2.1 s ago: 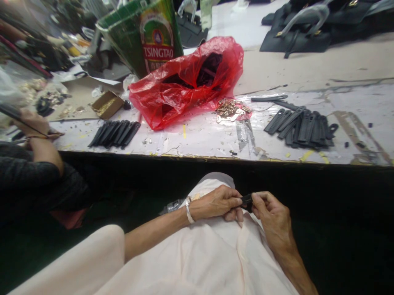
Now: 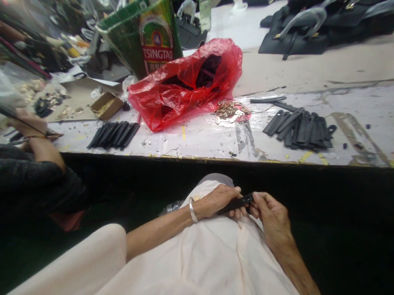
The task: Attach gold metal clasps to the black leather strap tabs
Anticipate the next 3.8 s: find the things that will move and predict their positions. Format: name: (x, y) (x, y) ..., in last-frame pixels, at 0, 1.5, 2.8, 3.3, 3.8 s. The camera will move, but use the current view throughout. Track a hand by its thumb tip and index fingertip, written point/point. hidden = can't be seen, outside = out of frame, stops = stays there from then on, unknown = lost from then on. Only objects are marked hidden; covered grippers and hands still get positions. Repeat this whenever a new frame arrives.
black leather strap tab: (238, 203) (247, 200) (248, 201) (256, 197) (261, 189)
left hand: (244, 188)/(245, 212) (251, 196)/(244, 201) (252, 199)/(247, 204) (251, 201)/(246, 206) (247, 189)/(241, 192)
right hand: (253, 192)/(252, 202) (252, 193)/(249, 198) (253, 193)/(250, 197) (272, 191)/(268, 195) (289, 190)/(288, 198)

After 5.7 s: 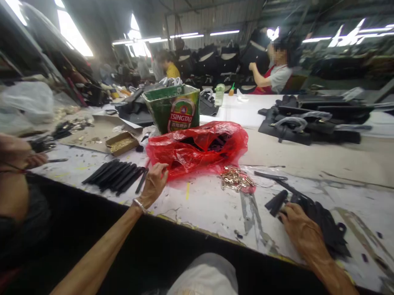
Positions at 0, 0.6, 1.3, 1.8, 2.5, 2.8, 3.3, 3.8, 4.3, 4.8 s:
black leather strap tab: hidden (261, 230) (237, 259) (225, 249) (222, 252) (223, 256) (230, 264) (229, 266) (230, 272) (222, 275)
gold metal clasp: hidden hidden hidden hidden (247, 183) (254, 189) (248, 206) (249, 206) (250, 204) (250, 209)
left hand: (166, 171)/(169, 167) (265, 218)/(271, 228) (244, 248)/(249, 245) (227, 234)/(233, 233) (224, 236)/(230, 235) (224, 238)/(230, 239) (228, 251)/(235, 245) (230, 253)/(237, 249) (230, 263)/(237, 254) (230, 262)/(233, 253)

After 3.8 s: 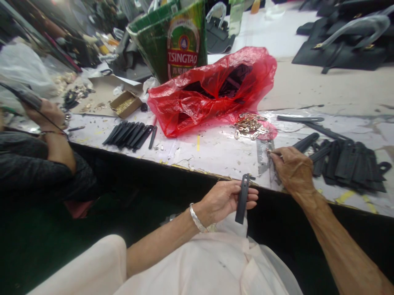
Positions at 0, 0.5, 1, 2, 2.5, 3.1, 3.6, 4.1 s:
black leather strap tab: (243, 199) (244, 203) (236, 206) (235, 211) (246, 230) (249, 239) (253, 201) (256, 196)
gold metal clasp: (270, 152) (270, 151) (270, 155) (264, 202) (264, 215) (271, 215) (276, 184) (277, 186)
left hand: (244, 190)/(253, 187) (244, 197)/(252, 190) (245, 197)/(248, 191) (250, 194)/(254, 195) (262, 210)/(262, 227) (279, 222)/(271, 231) (283, 190)/(273, 196) (283, 186)/(273, 193)
right hand: (272, 153)/(271, 154) (273, 154)/(272, 153) (273, 157)/(271, 157) (266, 201)/(264, 194) (264, 218)/(269, 207) (271, 217)/(275, 209) (277, 187)/(281, 183) (283, 191)/(284, 178)

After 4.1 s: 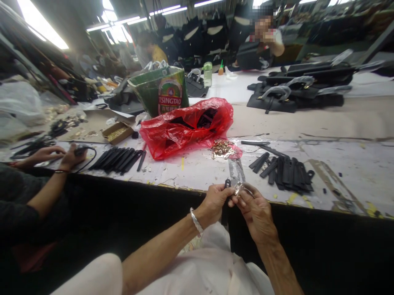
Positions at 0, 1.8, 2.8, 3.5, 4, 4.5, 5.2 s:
black leather strap tab: (225, 199) (211, 181) (210, 175) (210, 179) (212, 180) (214, 182) (217, 182)
gold metal clasp: (238, 189) hidden (221, 182) (214, 177) (217, 179) (219, 182) (219, 184)
left hand: (240, 188)/(237, 196) (217, 178)/(218, 181) (210, 170)/(217, 174) (214, 179)/(216, 175) (216, 181)/(219, 179) (219, 181)/(220, 187) (222, 179)/(218, 188)
right hand: (241, 191)/(243, 184) (236, 231)/(236, 224) (224, 178)/(227, 179) (218, 174)/(218, 178) (220, 175)/(219, 178) (221, 177)/(221, 180) (220, 177)/(220, 186)

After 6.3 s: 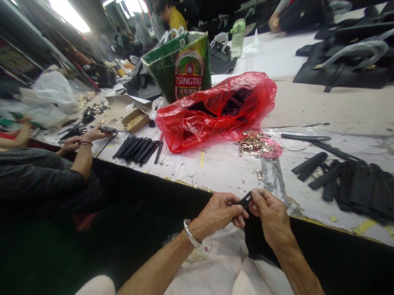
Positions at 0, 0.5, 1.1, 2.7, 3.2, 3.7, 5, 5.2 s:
black leather strap tab: (244, 202) (240, 200) (243, 196) (185, 168) hidden hidden hidden hidden
black leather strap tab: hidden hidden hidden hidden hidden hidden (248, 191) (239, 193)
left hand: (253, 206)/(248, 211) (247, 203)/(241, 210) (245, 199)/(243, 209) (185, 172)/(186, 161) unknown

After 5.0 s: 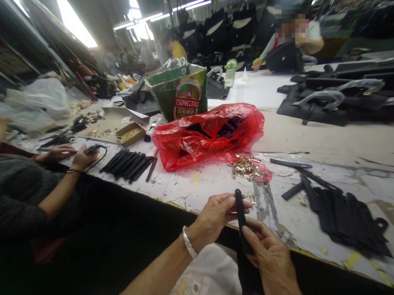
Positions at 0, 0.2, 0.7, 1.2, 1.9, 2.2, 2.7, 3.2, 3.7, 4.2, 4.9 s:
black leather strap tab: (242, 220) (233, 221) (225, 213) (220, 211) (217, 208) (216, 209) (215, 210) (231, 217) (239, 216) stops
gold metal clasp: (252, 199) (252, 199) (252, 199) (252, 199) (252, 199) (252, 195) (250, 202) (247, 211) (246, 215) (245, 219) hidden
left hand: (238, 197)/(246, 199) (233, 198)/(240, 198) (222, 189)/(230, 192) (221, 188)/(227, 190) (219, 192)/(219, 194) (219, 194)/(217, 189) (221, 200)/(218, 193) (239, 209)/(235, 209) (243, 212)/(238, 218) stops
right hand: (241, 224)/(239, 220) (232, 224)/(230, 221) (226, 221)/(229, 215) (225, 225)/(227, 211) (248, 210)/(245, 206) (253, 195)/(252, 192) (250, 195)/(251, 196) (247, 205)/(250, 202) (246, 213)/(246, 208) (246, 210)/(245, 207) (247, 212)/(249, 210)

